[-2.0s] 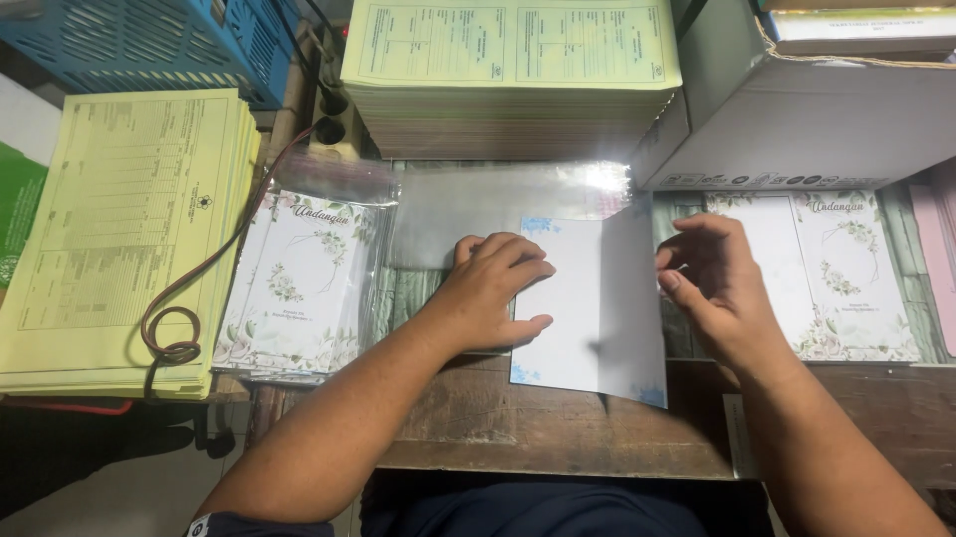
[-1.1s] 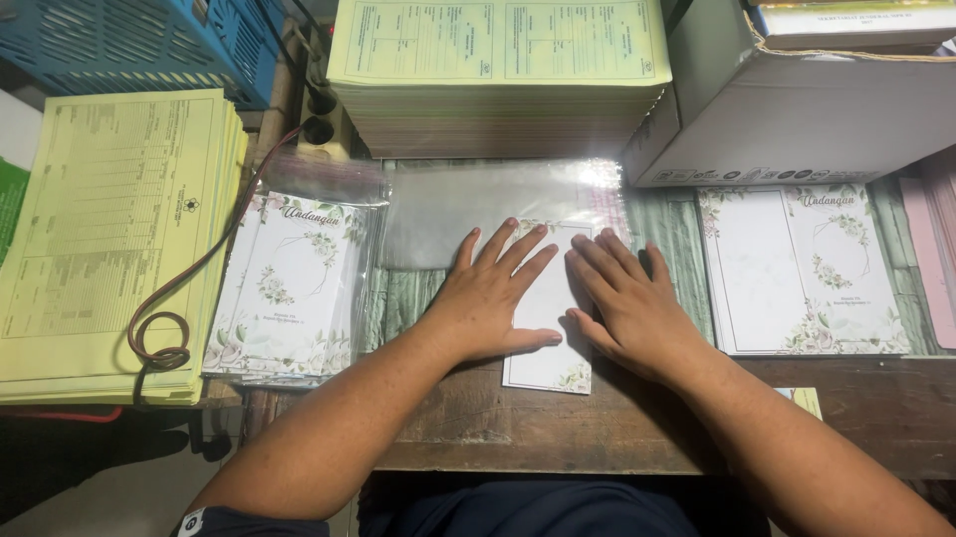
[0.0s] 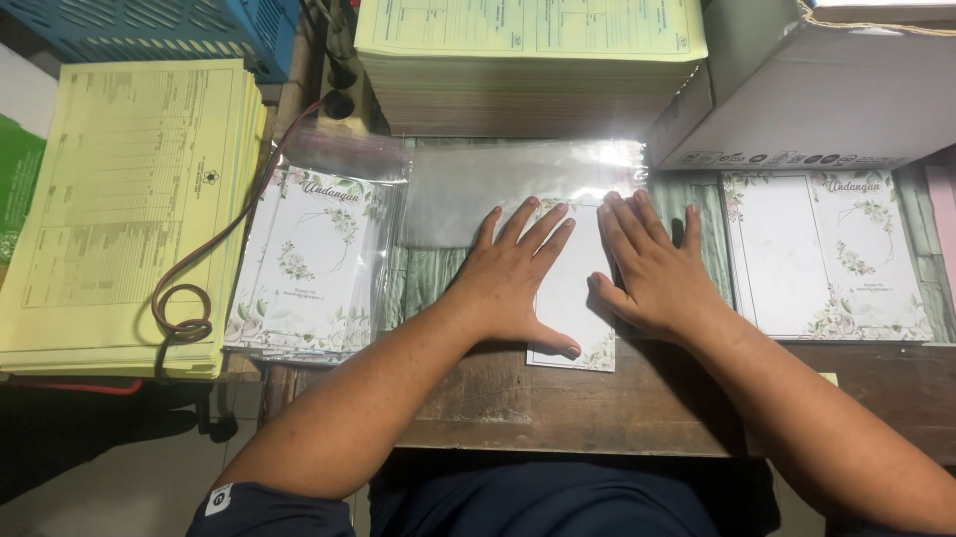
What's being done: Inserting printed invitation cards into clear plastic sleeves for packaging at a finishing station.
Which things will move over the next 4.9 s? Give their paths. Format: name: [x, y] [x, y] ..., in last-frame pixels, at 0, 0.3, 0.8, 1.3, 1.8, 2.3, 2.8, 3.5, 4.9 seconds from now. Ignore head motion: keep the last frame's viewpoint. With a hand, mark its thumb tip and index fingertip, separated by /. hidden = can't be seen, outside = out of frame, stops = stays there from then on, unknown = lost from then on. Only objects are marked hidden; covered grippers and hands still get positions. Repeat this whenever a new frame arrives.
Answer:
floral invitation card: [572, 286] [571, 284] [573, 284] [575, 283] [578, 282] [635, 244] [760, 276] [761, 291] [751, 290]
clear plastic sleeve: [520, 194] [520, 194] [520, 194] [520, 194] [520, 194] [520, 194] [528, 192] [554, 192] [571, 328]
right hand: [592, 279]/[602, 213] [604, 341]/[601, 270] [624, 379]/[608, 370] [606, 295]/[622, 248] [614, 304]/[627, 233] [668, 250]/[689, 196] [746, 217]/[711, 197] [748, 217]/[693, 222] [726, 223]/[673, 215]

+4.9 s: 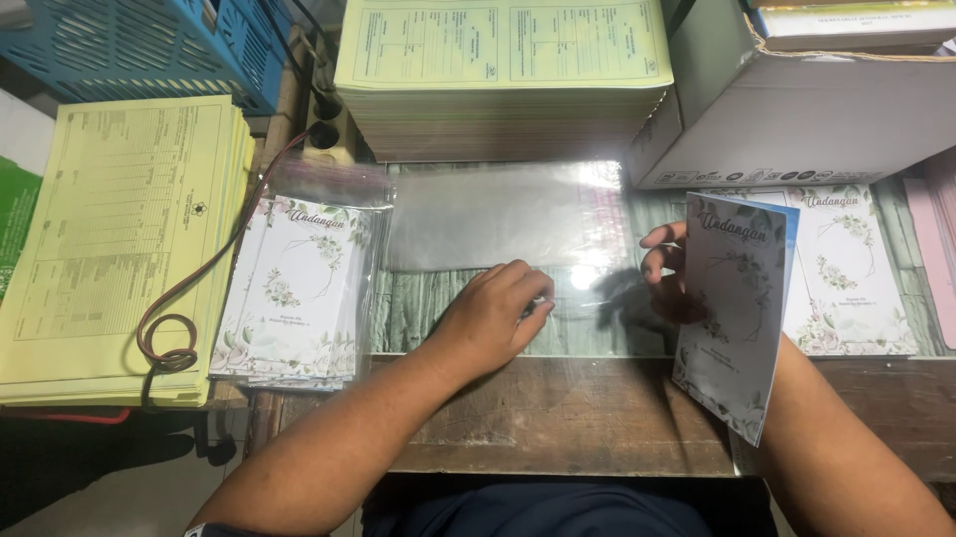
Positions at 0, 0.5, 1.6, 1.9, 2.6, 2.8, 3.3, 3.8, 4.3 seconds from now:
floral invitation card: [732, 310] [707, 332] [661, 345] [649, 348] [643, 235] [673, 211] [656, 214] [627, 246] [595, 275]
clear plastic sleeve: [553, 351] [560, 367] [535, 372] [533, 373] [532, 369] [529, 370] [535, 372] [534, 373] [527, 359]
left hand: [544, 309]/[546, 299] [511, 268]/[512, 230] [535, 267]/[532, 262] [534, 277]/[515, 257] [538, 283]/[528, 258] [536, 301]/[536, 260] [546, 301]/[543, 270] [542, 293]/[545, 271] [539, 281]/[538, 261]
right hand: [705, 244]/[654, 235] [659, 236]/[614, 240] [640, 280]/[620, 297] [633, 292]/[627, 315] [664, 258]/[678, 225] [685, 251]/[695, 231] [672, 241]/[687, 213] [639, 259]/[654, 225] [617, 305]/[616, 293]

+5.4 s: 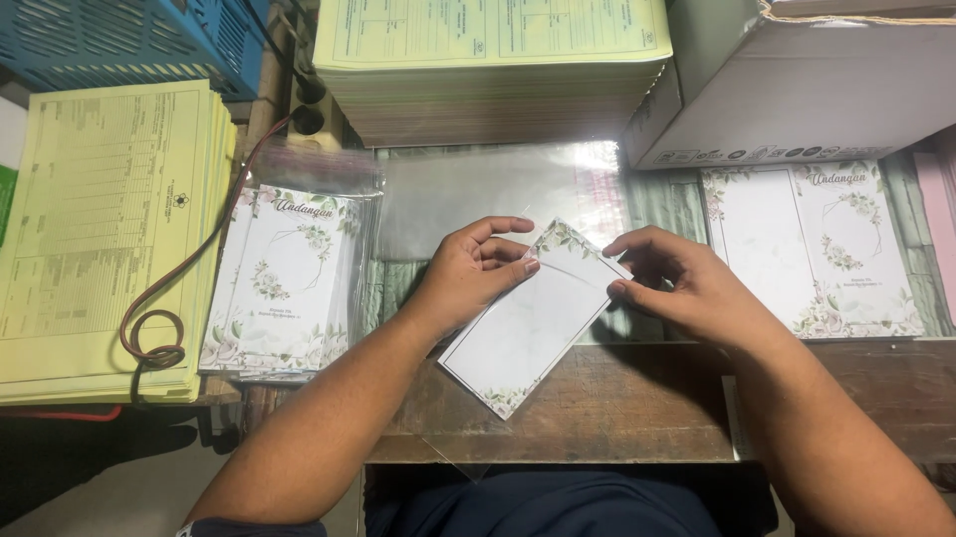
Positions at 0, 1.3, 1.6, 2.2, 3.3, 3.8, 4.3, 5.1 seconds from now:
floral invitation card: [535, 316] [501, 352] [490, 366] [536, 331] [580, 279] [582, 294] stops
clear plastic sleeve: [520, 336] [512, 338] [504, 347] [545, 313] [577, 256] [579, 269] stops
left hand: [534, 267]/[528, 228] [540, 269]/[538, 231] [540, 269]/[541, 230] [529, 266]/[527, 227] [532, 266]/[529, 250] [531, 279]/[534, 263] [538, 281]/[537, 264] [543, 277]/[542, 258]
right hand: [613, 289]/[604, 255] [591, 319]/[569, 293] [584, 330]/[562, 307] [629, 269]/[637, 198] [639, 257]/[639, 198] [638, 259]/[634, 214] [636, 254]/[636, 210] [629, 264]/[630, 204]

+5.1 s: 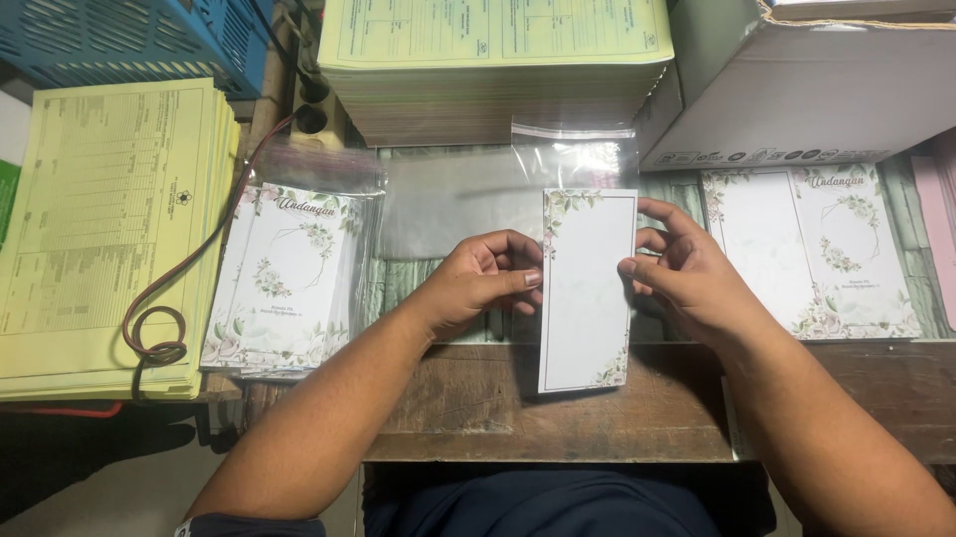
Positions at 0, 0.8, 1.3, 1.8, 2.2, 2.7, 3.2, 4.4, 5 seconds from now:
floral invitation card: [587, 289] [466, 232] [307, 289] [300, 284] [302, 286] [310, 287] [275, 280] [275, 277] [270, 266]
clear plastic sleeve: [580, 265] [457, 217] [309, 269] [305, 265] [308, 266] [314, 267] [283, 262] [283, 260] [280, 250]
left hand: [544, 277]/[543, 258] [449, 242]/[437, 228] [348, 286]/[342, 264] [362, 265]/[323, 254] [401, 261]/[374, 236] [406, 279]/[378, 234] [314, 287]/[308, 246] [340, 279]/[306, 237] [525, 331]/[527, 276]
right hand: [629, 264]/[630, 205] [644, 247]/[635, 212] [630, 255]/[616, 228] [615, 265]/[599, 241] [611, 273]/[604, 248] [622, 266]/[619, 237] [608, 272]/[605, 246] [606, 278]/[606, 252] [610, 273]/[607, 254]

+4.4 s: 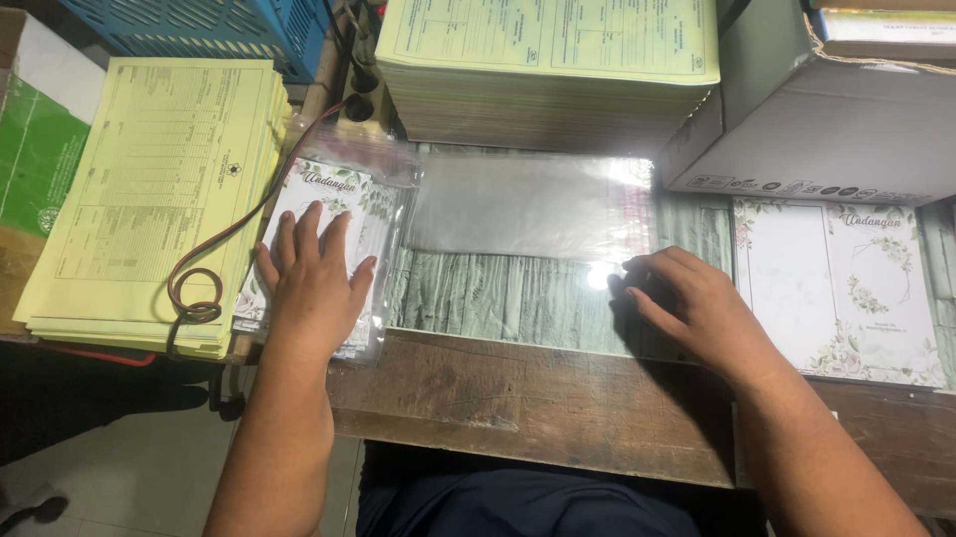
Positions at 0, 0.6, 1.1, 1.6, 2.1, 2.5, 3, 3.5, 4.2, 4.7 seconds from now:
left hand: [370, 263]/[342, 220] [542, 333]/[551, 280] [568, 289]/[563, 271] [561, 278]/[559, 267] [561, 283]/[558, 272] [560, 283]/[556, 276] stops
right hand: [628, 291]/[630, 266] [632, 287]/[631, 268] [725, 276]/[758, 257] [786, 273]/[780, 236] [792, 268]/[792, 234] [759, 275]/[814, 238] [761, 275]/[777, 256] [731, 286]/[762, 279] [794, 266]/[786, 255] [777, 270]/[803, 239]

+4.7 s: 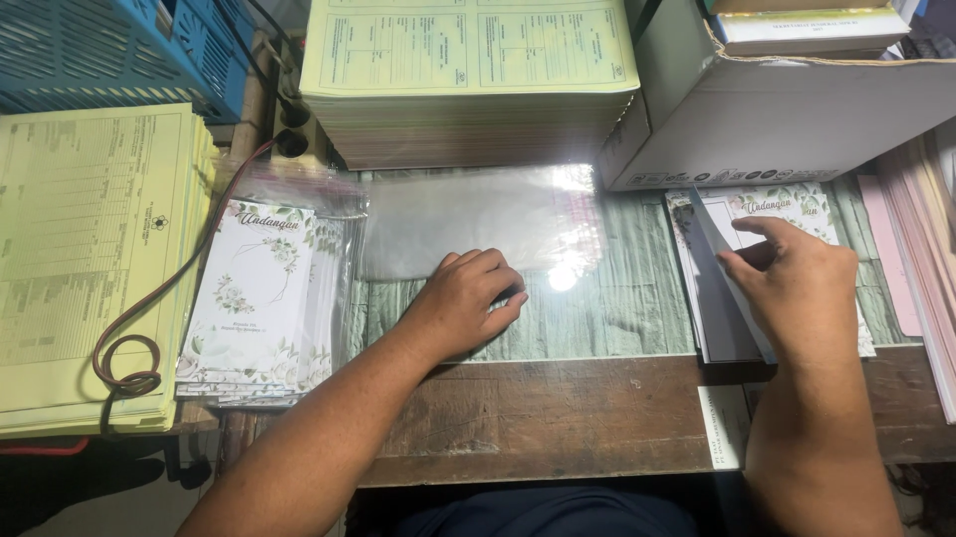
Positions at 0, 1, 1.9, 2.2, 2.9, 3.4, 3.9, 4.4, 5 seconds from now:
floral invitation card: [771, 273] [565, 315] [531, 314] [531, 313] [568, 318] [569, 326] [530, 330] [513, 332] [517, 330]
left hand: [520, 300]/[514, 296] [496, 261]/[475, 192] [482, 271]/[501, 233] [500, 291]/[506, 232] [486, 266]/[502, 230] [502, 288]/[513, 262] [503, 300]/[516, 259] [529, 352]/[537, 261] [532, 403]/[524, 256]
right hand: [720, 255]/[738, 223] [623, 306]/[623, 260] [549, 349]/[535, 305] [531, 385]/[513, 306] [530, 386]/[510, 320] [532, 360]/[508, 316] [560, 330]/[553, 292] [553, 351]/[535, 284] [583, 492]/[553, 411]

